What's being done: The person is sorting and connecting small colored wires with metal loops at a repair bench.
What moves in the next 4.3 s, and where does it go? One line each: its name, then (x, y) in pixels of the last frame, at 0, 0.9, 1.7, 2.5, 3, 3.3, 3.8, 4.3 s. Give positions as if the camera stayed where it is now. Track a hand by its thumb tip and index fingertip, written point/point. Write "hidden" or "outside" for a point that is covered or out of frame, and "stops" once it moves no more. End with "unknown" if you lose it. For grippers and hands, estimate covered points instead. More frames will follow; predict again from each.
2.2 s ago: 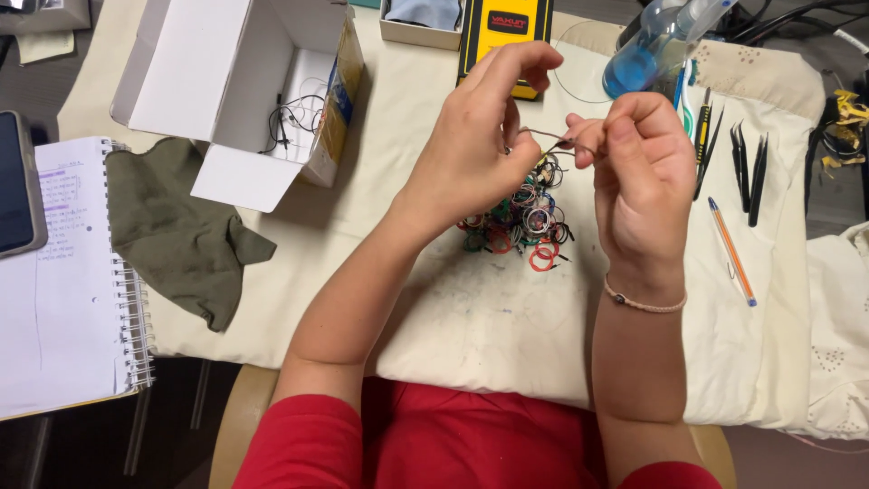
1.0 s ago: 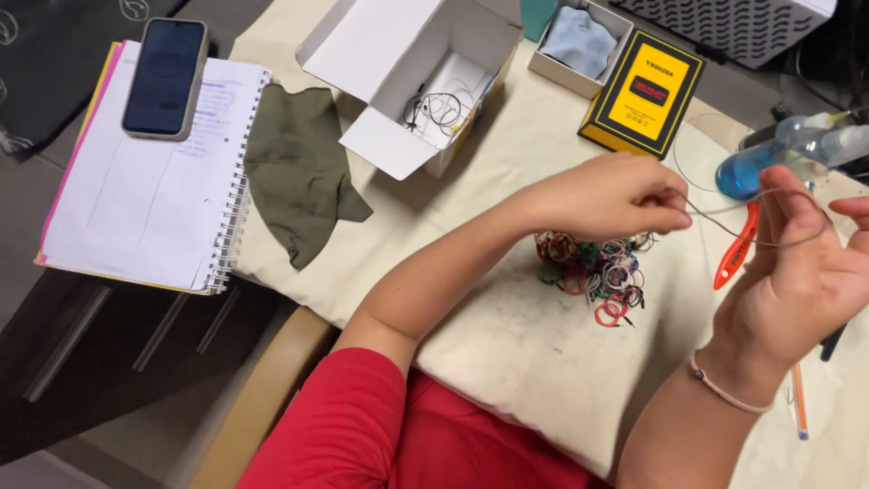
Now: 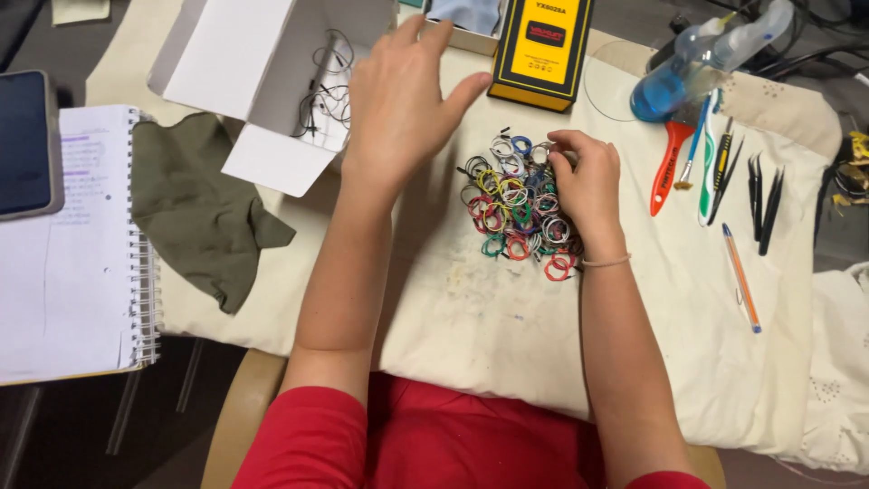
brown jumper wire: (546, 151) (603, 104) (616, 106) (609, 116) (600, 126) (607, 139) (589, 128) (605, 122)
left hand: (483, 70)/(442, 31) (591, 120)/(594, 95) (604, 119)/(599, 104) (606, 126)/(597, 134) (602, 119)/(626, 91) (604, 128)/(646, 93) (596, 119)/(612, 100) (593, 120)/(596, 111)
right hand: (553, 154)/(551, 129) (612, 119)/(627, 97) (620, 121)/(629, 118) (621, 128)/(644, 110) (634, 127)/(654, 109) (642, 134)/(684, 127) (621, 132)/(646, 114) (621, 129)/(633, 120)

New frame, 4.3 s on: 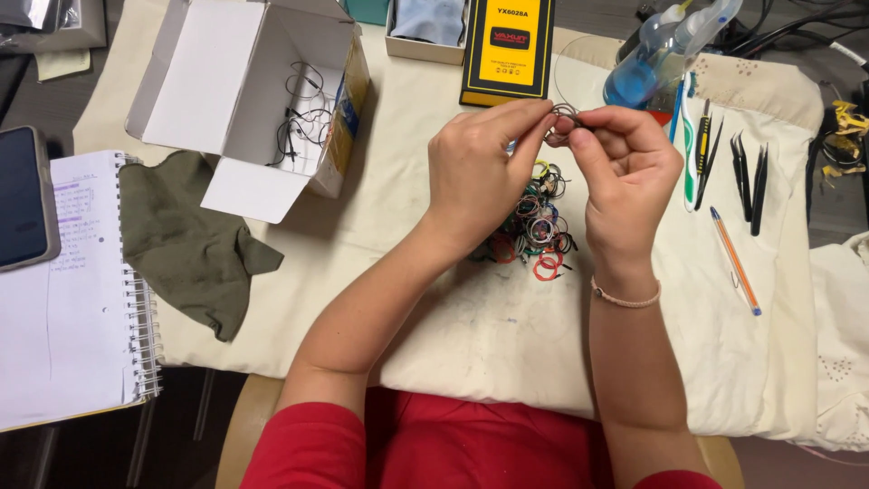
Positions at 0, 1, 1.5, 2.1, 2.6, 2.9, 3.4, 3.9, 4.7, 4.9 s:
brown jumper wire: (561, 122) (556, 120) (538, 143) (475, 106) (309, 88) hidden hidden hidden hidden hidden
white jumper wire: hidden hidden (476, 156) (476, 156) (474, 149) (499, 132) (572, 116) (564, 128) (546, 133) (543, 129)
left hand: (549, 121)/(550, 112) (529, 90)/(533, 85) (441, 42)/(442, 42) (449, 52)/(452, 43) (283, 62)/(286, 69) (370, 49)/(351, 42) (546, 117)/(554, 104) (549, 114)/(566, 103) (535, 131)/(553, 109) (537, 119)/(544, 106)
right hand: (577, 128)/(588, 118) (583, 149)/(587, 149) (673, 107)/(674, 110) (521, 157)/(520, 143) (499, 174)/(473, 171) (508, 151)/(500, 137) (579, 125)/(600, 115) (560, 143)/(564, 131) (582, 135)/(598, 133) (561, 146)/(559, 144)

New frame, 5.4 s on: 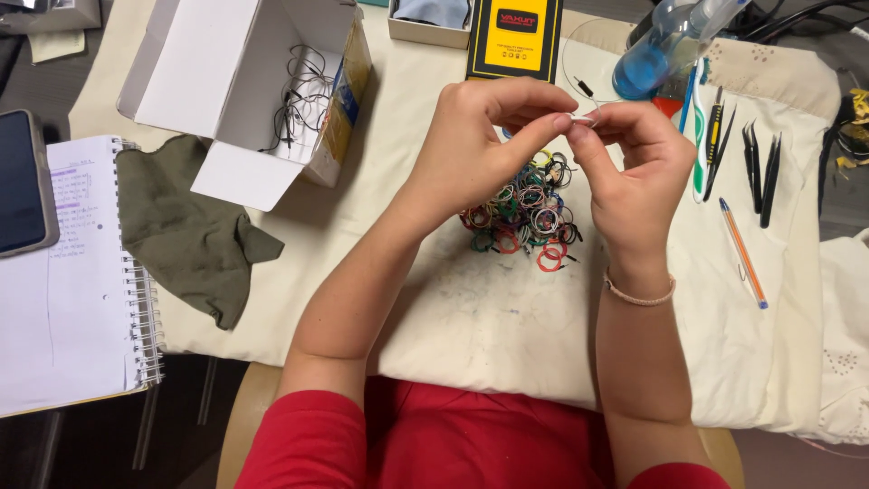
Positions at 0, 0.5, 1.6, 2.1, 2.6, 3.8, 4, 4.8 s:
white jumper wire: (577, 114) (584, 108) (634, 118) (279, 79) hidden (312, 87) stops
blue jumper wire: (510, 126) (510, 126) (510, 126) (510, 126) (511, 120) (566, 115) (560, 119) (589, 112)
left hand: (567, 115)/(576, 105) (546, 84)/(554, 86) (525, 174)/(513, 184) (254, 60)/(258, 73) (339, 47)/(297, 8) (546, 119)/(557, 121) (547, 115)/(547, 135) (574, 120)/(585, 111)
right hand: (572, 121)/(583, 121) (587, 119)/(602, 121) (658, 104)/(655, 105) (569, 114)/(580, 102) (528, 146)/(505, 133) (568, 116)/(572, 116) (567, 116)/(575, 127) (583, 113)/(598, 112)

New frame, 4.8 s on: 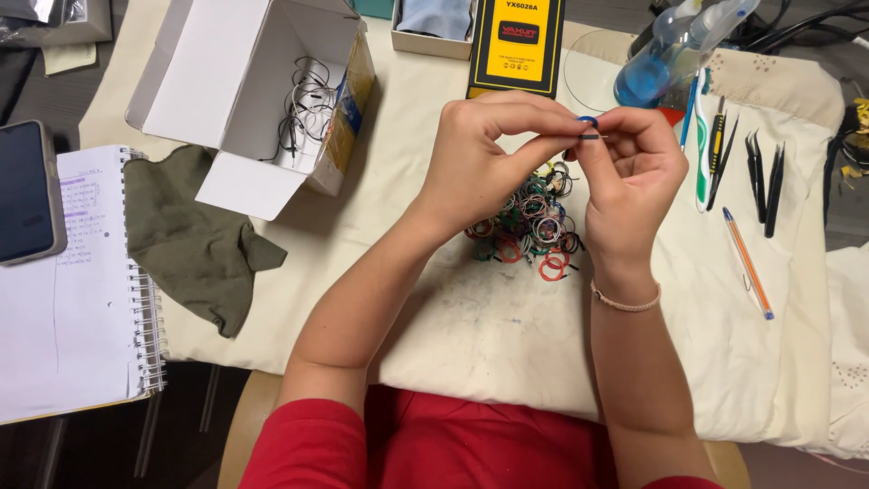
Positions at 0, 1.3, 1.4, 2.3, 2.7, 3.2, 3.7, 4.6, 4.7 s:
blue jumper wire: (588, 126) (569, 127) (549, 127) (592, 117) (575, 141) (588, 140) (581, 123) (581, 137) (602, 120)
left hand: (573, 134)/(584, 125) (557, 111)/(559, 109) (538, 107)/(543, 108) (572, 132)/(592, 112) (564, 132)/(574, 125) (576, 139)/(581, 126) (563, 128)/(569, 126) (540, 129)/(543, 120) (528, 113)/(529, 110)
right hand: (583, 127)/(598, 125) (577, 136)/(586, 125) (569, 141)/(571, 139) (602, 124)/(596, 118) (604, 133)/(588, 132) (581, 138)/(580, 124) (590, 134)/(599, 110) (673, 139)/(649, 159) (705, 128)/(684, 150)

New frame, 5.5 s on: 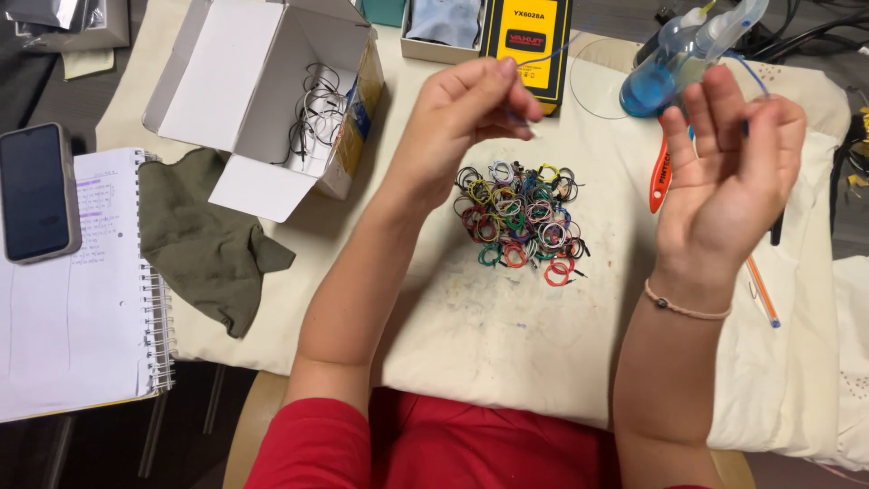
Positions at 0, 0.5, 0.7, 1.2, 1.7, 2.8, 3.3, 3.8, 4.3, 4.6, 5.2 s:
blue jumper wire: (597, 38) (577, 59) (385, 43) (310, 90) stops
yellow jumper wire: (549, 173) (549, 173) (549, 173) (535, 157) (521, 141) (563, 134) (579, 125) (574, 142) (561, 113) (571, 121) (573, 111)
left hand: (513, 69)/(514, 112) (536, 101)/(546, 106) (391, 45)/(396, 38) (325, 80)/(284, 77) (474, 68)/(469, 41) (548, 130)/(554, 127) (580, 137)/(587, 128) (580, 136)/(593, 100) (549, 116)/(561, 111) (564, 127)/(553, 135) (539, 102)/(555, 90)
right hand: (764, 112)/(740, 120) (558, 155)/(556, 141) (549, 159)/(550, 133) (511, 186)/(495, 168) (526, 155)/(528, 145) (579, 137)/(589, 127) (589, 135)/(604, 130) (592, 142)/(593, 133) (593, 144)/(597, 142) (599, 142)/(606, 115) (601, 137)/(607, 132)

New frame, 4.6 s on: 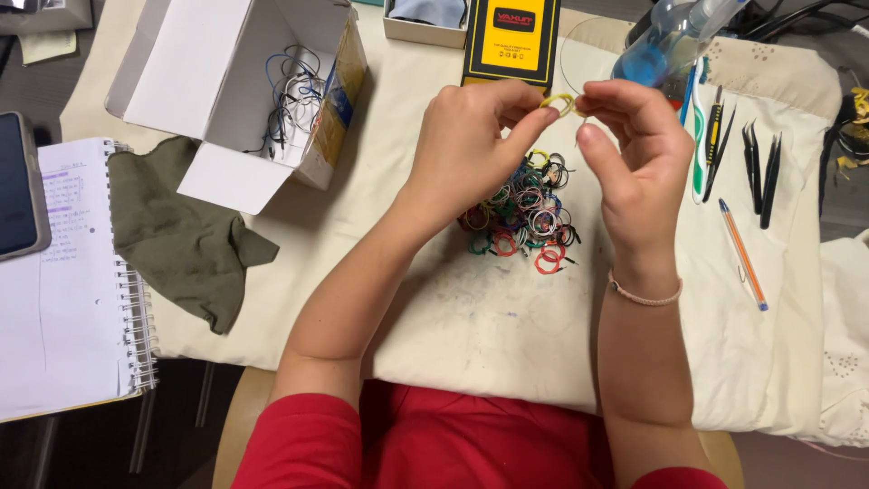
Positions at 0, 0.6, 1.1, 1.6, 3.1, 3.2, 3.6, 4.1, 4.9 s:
yellow jumper wire: (558, 103) (560, 92) (599, 78) (583, 116) hidden hidden (293, 95) stops
black jumper wire: hidden hidden hidden hidden (432, 173) (445, 151) (526, 120) (561, 124) (560, 74)
left hand: (551, 110)/(540, 119) (525, 83)/(541, 70) (517, 67)/(519, 69) (529, 83)/(531, 104) unknown
right hand: (587, 125)/(595, 97) (589, 120)/(596, 114) (683, 100)/(677, 103) (664, 109)/(675, 98) (448, 196)/(437, 175) (469, 179)/(451, 166) (524, 142)/(518, 135) (560, 120)/(578, 116) (703, 86)/(695, 91)

